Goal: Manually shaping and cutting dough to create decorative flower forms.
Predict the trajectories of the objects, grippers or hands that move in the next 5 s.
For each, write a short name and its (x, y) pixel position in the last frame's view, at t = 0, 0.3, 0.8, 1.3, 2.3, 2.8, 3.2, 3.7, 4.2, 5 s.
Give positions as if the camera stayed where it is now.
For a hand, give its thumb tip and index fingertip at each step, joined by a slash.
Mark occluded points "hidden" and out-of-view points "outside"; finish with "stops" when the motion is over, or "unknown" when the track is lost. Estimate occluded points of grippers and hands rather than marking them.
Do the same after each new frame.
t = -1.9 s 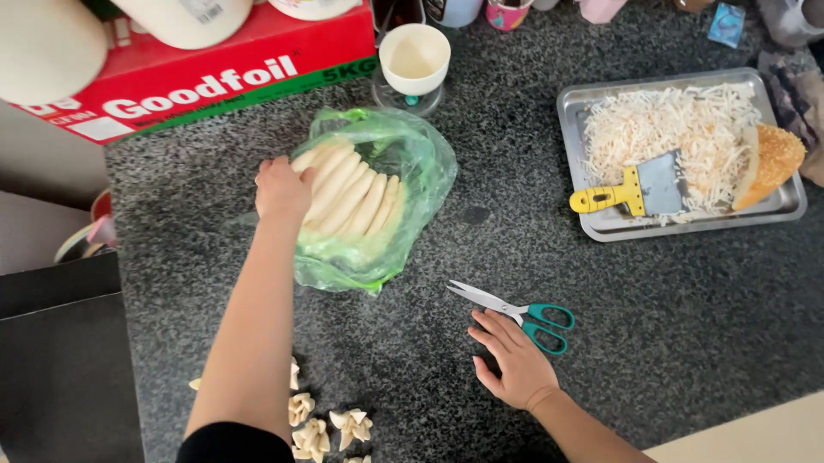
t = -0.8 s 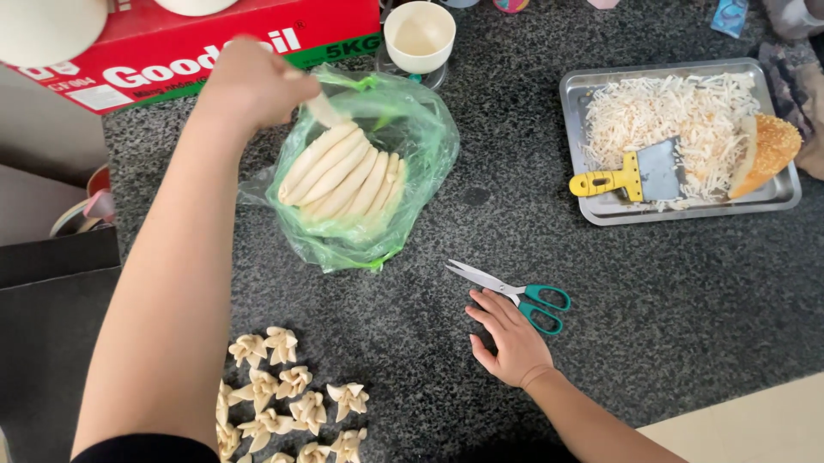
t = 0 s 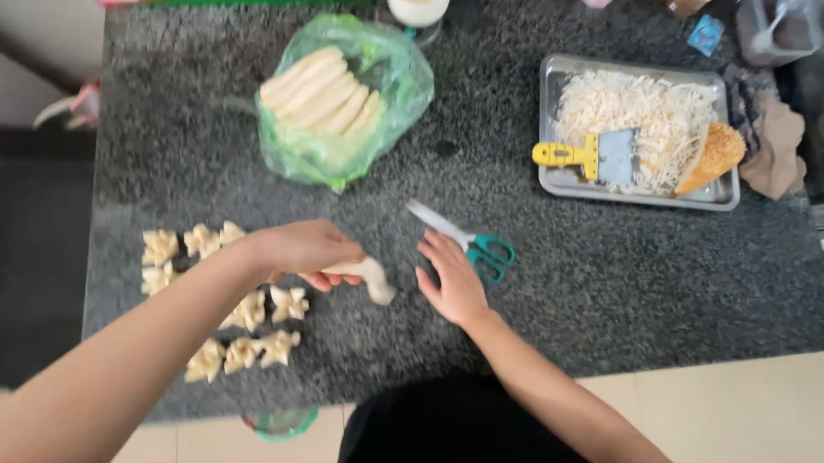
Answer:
pale dough strip: (364, 270) (420, 294) (423, 270) (427, 279) (436, 298) (429, 272) (442, 288) (437, 328) (447, 323) (436, 340)
left hand: (363, 259)/(354, 277) (402, 283)/(403, 292) (420, 229)/(413, 217) (443, 240)/(427, 214) (449, 337)/(434, 288) (421, 260)/(418, 230) (436, 291)/(438, 262) (434, 359)/(441, 319) (440, 339)/(449, 305) (404, 358)/(417, 323)
right hand: (421, 268)/(420, 245) (461, 247)/(456, 232) (424, 228)/(427, 204) (447, 241)/(451, 208) (441, 324)/(437, 288) (436, 262)/(437, 232) (453, 277)/(451, 251) (447, 351)/(440, 315) (447, 336)/(449, 297) (468, 369)/(462, 334)

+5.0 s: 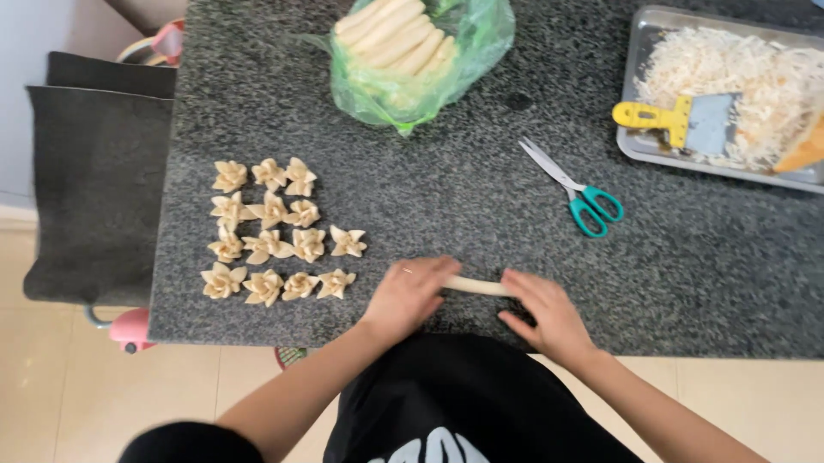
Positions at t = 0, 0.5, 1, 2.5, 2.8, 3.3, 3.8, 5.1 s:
pale dough strip: (474, 286) (480, 279) (482, 242) (536, 230) (504, 231) (506, 226) (505, 225) (482, 233)
teal-handled scissors: (572, 188) (572, 188) (572, 188) (572, 188) (572, 188) (572, 188) (572, 188) (503, 217)
left hand: (439, 300)/(456, 267) (436, 291)/(437, 277) (434, 248)/(425, 236) (524, 270)/(530, 274) (480, 277)/(480, 269) (464, 249)/(470, 231) (458, 247)/(459, 221) (429, 236)/(431, 229)
right hand: (502, 316)/(500, 281) (516, 290)/(516, 272) (521, 255)/(521, 240) (542, 157)/(539, 144) (497, 187)/(495, 174) (547, 232)/(542, 219) (535, 249)/(540, 214) (550, 237)/(532, 225)

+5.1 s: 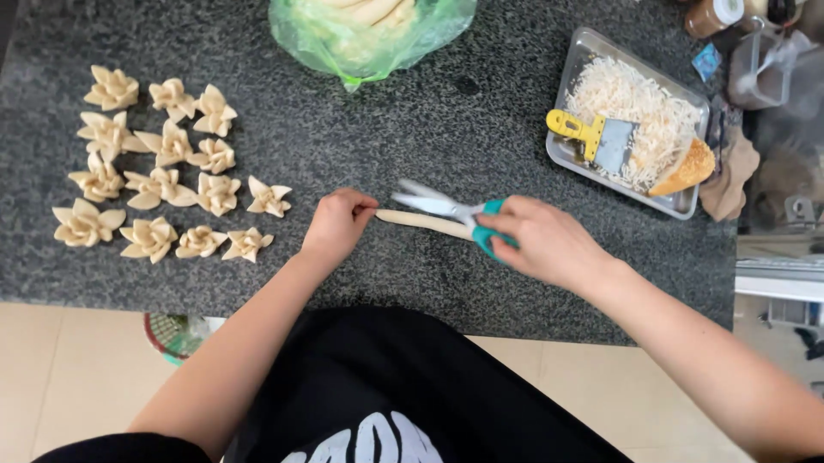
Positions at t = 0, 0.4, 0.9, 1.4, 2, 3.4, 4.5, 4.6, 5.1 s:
pale dough strip: (429, 223) (428, 222) (431, 221) (434, 219) (440, 220) (442, 224) stops
teal-handled scissors: (463, 212) (441, 212) (436, 211) (441, 208) (453, 211) stops
left hand: (371, 215)/(374, 208) (374, 212)/(377, 203) (382, 211)/(381, 204) (383, 209)/(384, 202) (383, 209)/(391, 202) (381, 218)/(386, 204) (389, 222)/(388, 211) (387, 225)/(389, 211) (381, 216)/(386, 209)
right hand: (499, 240)/(482, 225) (480, 231)/(465, 212) (474, 232)/(463, 210) (485, 216)/(466, 207) (496, 231)/(481, 213) (485, 233)/(474, 214) (492, 235)/(483, 222) (491, 238)/(482, 222) (489, 238)/(478, 216)

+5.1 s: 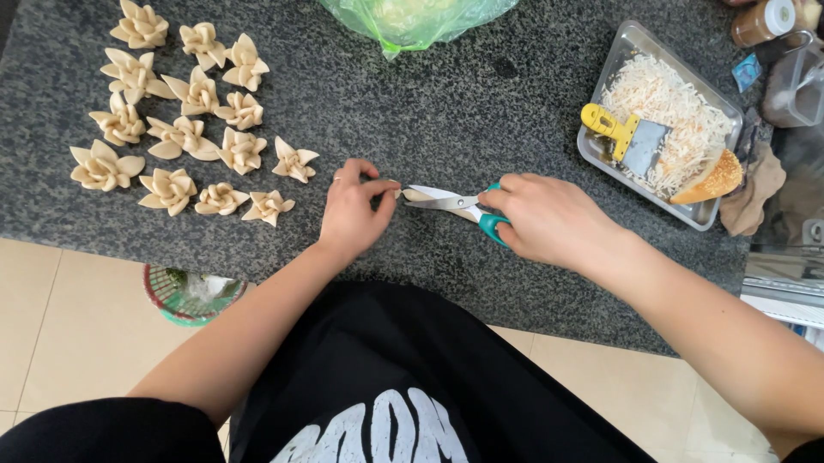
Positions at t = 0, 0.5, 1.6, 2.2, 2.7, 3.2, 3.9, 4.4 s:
teal-handled scissors: (467, 202) (467, 198) (474, 212) (475, 211) (473, 206) (469, 204) (480, 207) (483, 209)
left hand: (391, 195)/(396, 189) (394, 198)/(401, 188) (398, 188)/(395, 185) (400, 184)/(394, 177) (398, 185)/(404, 179) (406, 205)/(413, 189) (404, 201)/(402, 195) (399, 203)/(393, 199)
right hand: (504, 226)/(494, 204) (507, 216)/(492, 201) (512, 233)/(499, 214) (511, 234)/(500, 214) (510, 233)/(500, 210) (510, 221)/(493, 210) (516, 233)/(506, 216) (518, 233)/(508, 214)

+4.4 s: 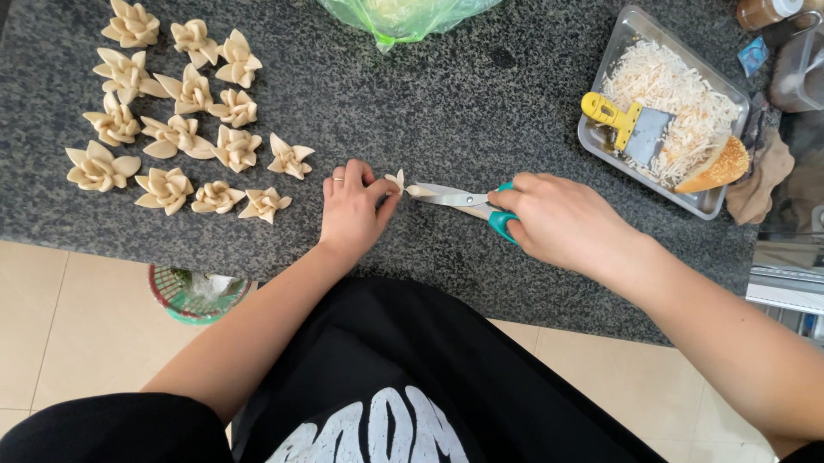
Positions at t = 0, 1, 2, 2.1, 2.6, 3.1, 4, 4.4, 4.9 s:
left hand: (395, 199)/(389, 195) (401, 198)/(408, 181) (406, 195)/(407, 185) (405, 190)/(407, 178) (402, 186)/(395, 181) (399, 193)/(409, 183) (401, 206)/(404, 191) (399, 205)/(399, 195) (406, 202)/(410, 193)
right hand: (513, 223)/(502, 205) (510, 218)/(494, 201) (524, 217)/(510, 202) (527, 219)/(514, 199) (530, 229)/(518, 207) (510, 229)/(499, 207) (525, 230)/(513, 212) (523, 234)/(511, 211) (517, 229)/(506, 211)

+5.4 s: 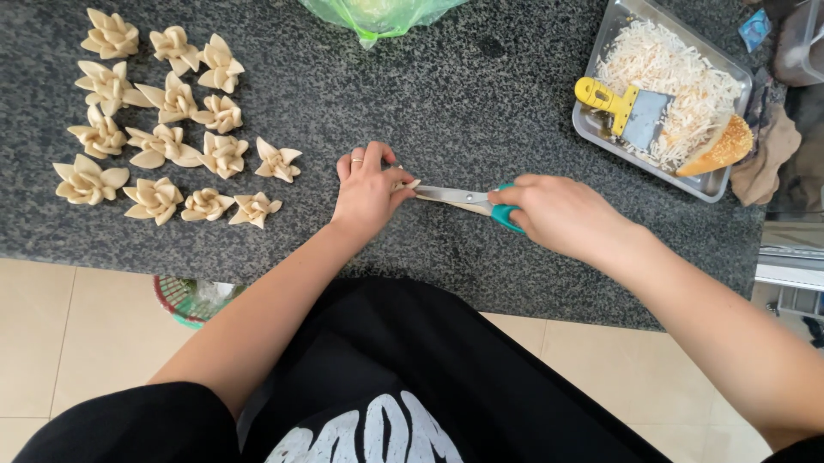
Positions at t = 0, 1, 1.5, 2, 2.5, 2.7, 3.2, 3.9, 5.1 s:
teal-handled scissors: (476, 198) (478, 198) (477, 197) (487, 194) (484, 199) (484, 200) (483, 199) (504, 195) (486, 206)
left hand: (411, 195)/(406, 181) (399, 188)/(407, 178) (411, 197)/(415, 184) (396, 219)/(408, 187) (397, 214)/(409, 183) (403, 214)/(415, 186) (406, 208)/(414, 189) (407, 190)/(406, 168) (416, 203)/(424, 187)
right hand: (516, 215)/(502, 205) (515, 226)/(504, 203) (517, 212)/(500, 205) (527, 221)/(514, 203) (520, 227)/(509, 205) (521, 225)/(509, 205) (524, 218)/(508, 207) (544, 222)/(529, 205) (528, 227)/(511, 211)

